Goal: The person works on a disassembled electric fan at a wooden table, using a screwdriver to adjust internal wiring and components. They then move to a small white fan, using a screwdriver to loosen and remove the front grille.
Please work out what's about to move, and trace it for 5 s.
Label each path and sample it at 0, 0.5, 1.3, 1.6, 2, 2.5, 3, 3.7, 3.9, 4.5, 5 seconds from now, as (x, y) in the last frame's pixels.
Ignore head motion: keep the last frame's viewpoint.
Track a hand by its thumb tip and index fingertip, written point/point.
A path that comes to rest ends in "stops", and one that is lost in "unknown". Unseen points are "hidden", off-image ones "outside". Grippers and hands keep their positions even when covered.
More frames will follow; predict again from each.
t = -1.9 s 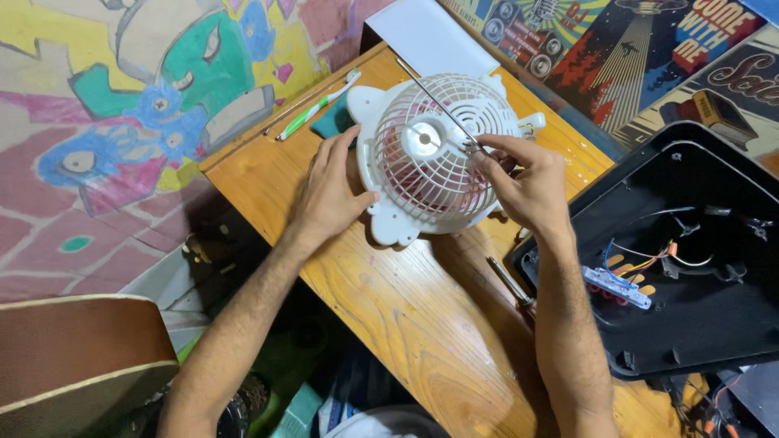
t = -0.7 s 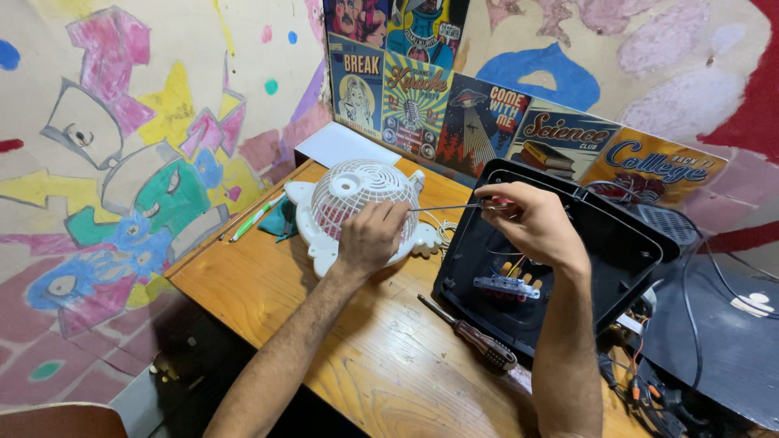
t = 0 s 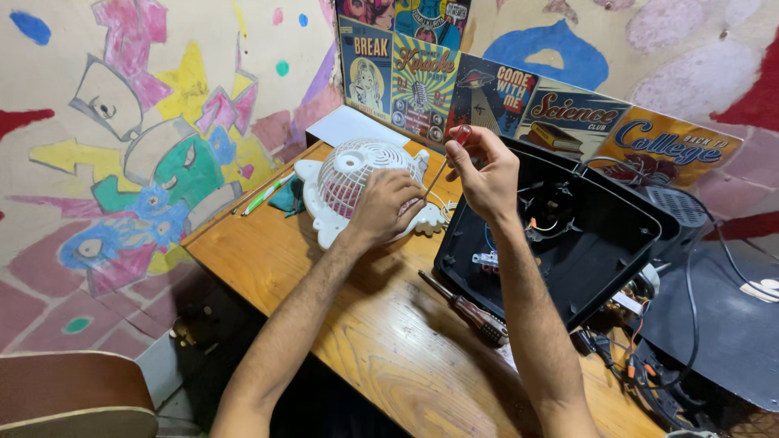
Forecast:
long red-handled screwdriver: (441, 170) (435, 173) (426, 180) (422, 184) (411, 191) (408, 190) (407, 191) (402, 189) stops
left hand: (422, 206)/(420, 199) (417, 208)/(414, 203) (414, 217)/(412, 213) (413, 220)/(409, 217) (405, 225)/(404, 219) (405, 225)/(401, 220) (404, 228)/(399, 222) (403, 224)/(401, 215) (403, 220)/(401, 213) (403, 222)/(398, 219) (405, 225)/(395, 222)
right hand: (448, 147)/(450, 134) (440, 147)/(442, 139) (428, 157)/(431, 146) (423, 162)/(426, 152) (407, 168)/(416, 162) (401, 166)/(413, 161) (402, 173)/(407, 150) (403, 171)/(398, 147) (407, 163)/(411, 144) (393, 166)/(406, 147) (405, 168)/(399, 144)

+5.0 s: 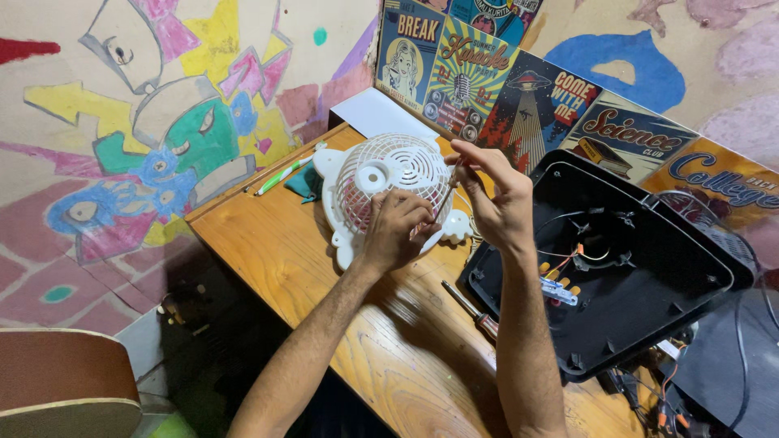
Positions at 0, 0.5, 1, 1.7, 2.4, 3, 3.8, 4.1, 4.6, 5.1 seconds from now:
right hand: (457, 171)/(456, 143) (452, 174)/(455, 145) (453, 170)/(459, 148) (451, 176)/(458, 151) (448, 179)/(449, 156) (458, 176)/(452, 151) (443, 180)/(456, 154) (455, 172)/(454, 149) (447, 177)/(460, 157) (449, 175)/(454, 157)

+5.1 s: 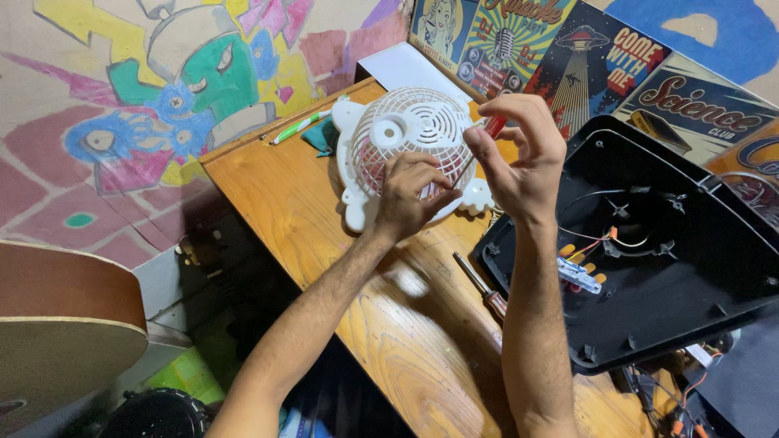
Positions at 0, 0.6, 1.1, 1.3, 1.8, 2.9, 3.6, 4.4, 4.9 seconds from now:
left hand: (463, 194)/(447, 186) (458, 193)/(457, 184) (463, 194)/(444, 192) (463, 191)/(452, 179) (457, 191)/(451, 184) (463, 174)/(467, 135) (488, 166)/(488, 153) (487, 165)/(502, 151) (493, 165)/(481, 150)
right hand: (473, 128)/(482, 108) (484, 127)/(484, 101) (482, 131)/(494, 96) (496, 127)/(496, 105) (468, 125)/(484, 101) (483, 129)/(478, 96) (513, 142)/(490, 105) (499, 138)/(496, 94) (484, 137)/(497, 103)

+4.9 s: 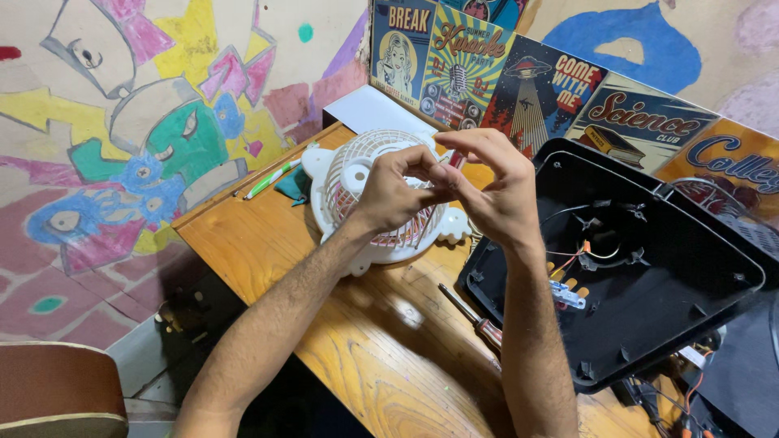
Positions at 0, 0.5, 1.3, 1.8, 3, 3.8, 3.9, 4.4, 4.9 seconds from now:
small white fan: (380, 196) (382, 192) (386, 190) (382, 189) (375, 191) (378, 190) (378, 185) (377, 166) (381, 147)
long red-handled screwdriver: (443, 183) (455, 173) (516, 167) (480, 174) (434, 196) (549, 157) (556, 150) (503, 114) (502, 79)
left hand: (455, 193)/(442, 181) (453, 232)/(449, 174) (393, 241)/(423, 175) (366, 246)/(411, 182) (365, 244)/(411, 180) (397, 215)/(409, 171) (409, 200)/(416, 159) (432, 151)/(418, 130) (423, 147)/(419, 116)
right hand: (438, 170)/(444, 137) (463, 157)/(472, 124) (559, 129)/(572, 108) (507, 142)/(516, 119) (437, 181)/(435, 149) (598, 120)/(592, 125) (602, 119)/(599, 124) (518, 96)/(531, 95) (511, 76)/(521, 67)

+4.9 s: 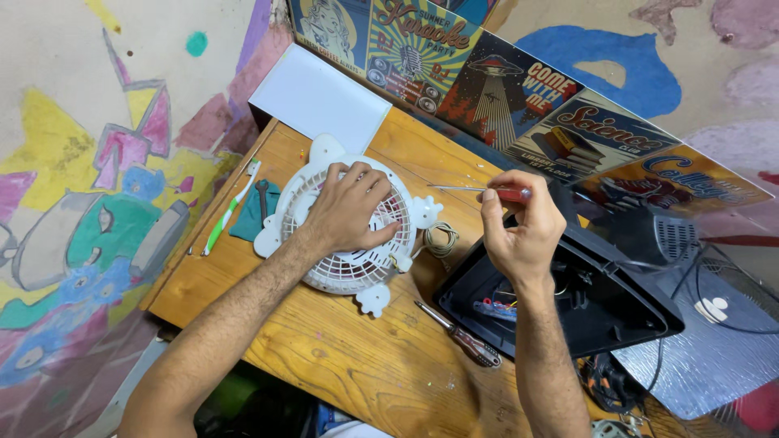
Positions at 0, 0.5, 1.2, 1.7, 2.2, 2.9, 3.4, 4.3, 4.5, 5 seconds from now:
long red-handled screwdriver: (480, 190) (468, 180) (435, 165) (426, 158) (431, 153) (426, 148) (426, 144) (426, 151) (432, 151) (434, 152)
left hand: (394, 227)/(385, 189) (403, 232)/(391, 200) (413, 230)/(405, 196) (427, 229)/(399, 185) stops
right hand: (489, 189)/(500, 178) (482, 180)/(492, 172) (442, 160)/(455, 155) (416, 156)/(461, 156) (418, 137)/(450, 140) (412, 137)/(434, 129) (422, 150)/(423, 129) (423, 147)/(416, 117) (426, 152)/(418, 124) (441, 156)/(421, 132)

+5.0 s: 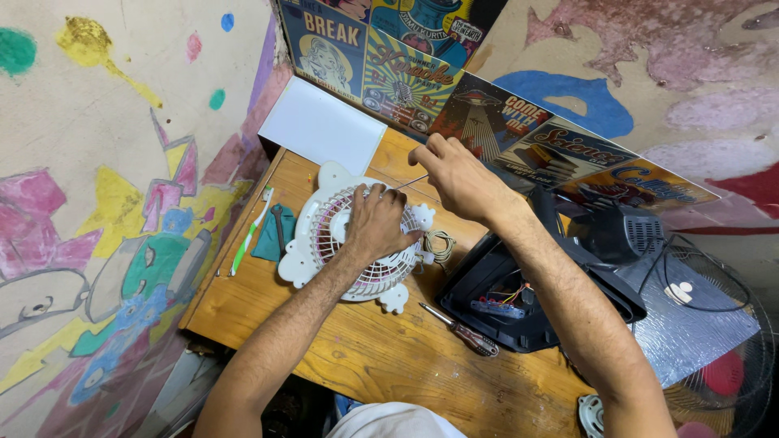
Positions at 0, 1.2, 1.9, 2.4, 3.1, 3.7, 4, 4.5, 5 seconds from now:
small white fan: (362, 238) (362, 238) (359, 239) (361, 240) (360, 239) (356, 248) (357, 254) (361, 261) (364, 278)
long red-handled screwdriver: (428, 175) (426, 179) (424, 179) (428, 181) (432, 194) (440, 216) (458, 236) (447, 224) (422, 239)
left hand: (421, 236)/(397, 202) (421, 233)/(398, 202) (419, 234)/(397, 202) (420, 235)/(398, 202) (421, 229)/(401, 200) (431, 276)/(418, 255) (420, 273)/(414, 263) (415, 288)/(415, 279) (415, 300)/(415, 286)
right hand: (434, 178)/(417, 160) (424, 178)/(417, 152) (421, 181)/(415, 150) (419, 178)/(428, 155) (423, 205)/(428, 175) (457, 225)/(463, 202) (478, 254)/(481, 233) (426, 268)/(444, 264) (419, 277)/(431, 274)

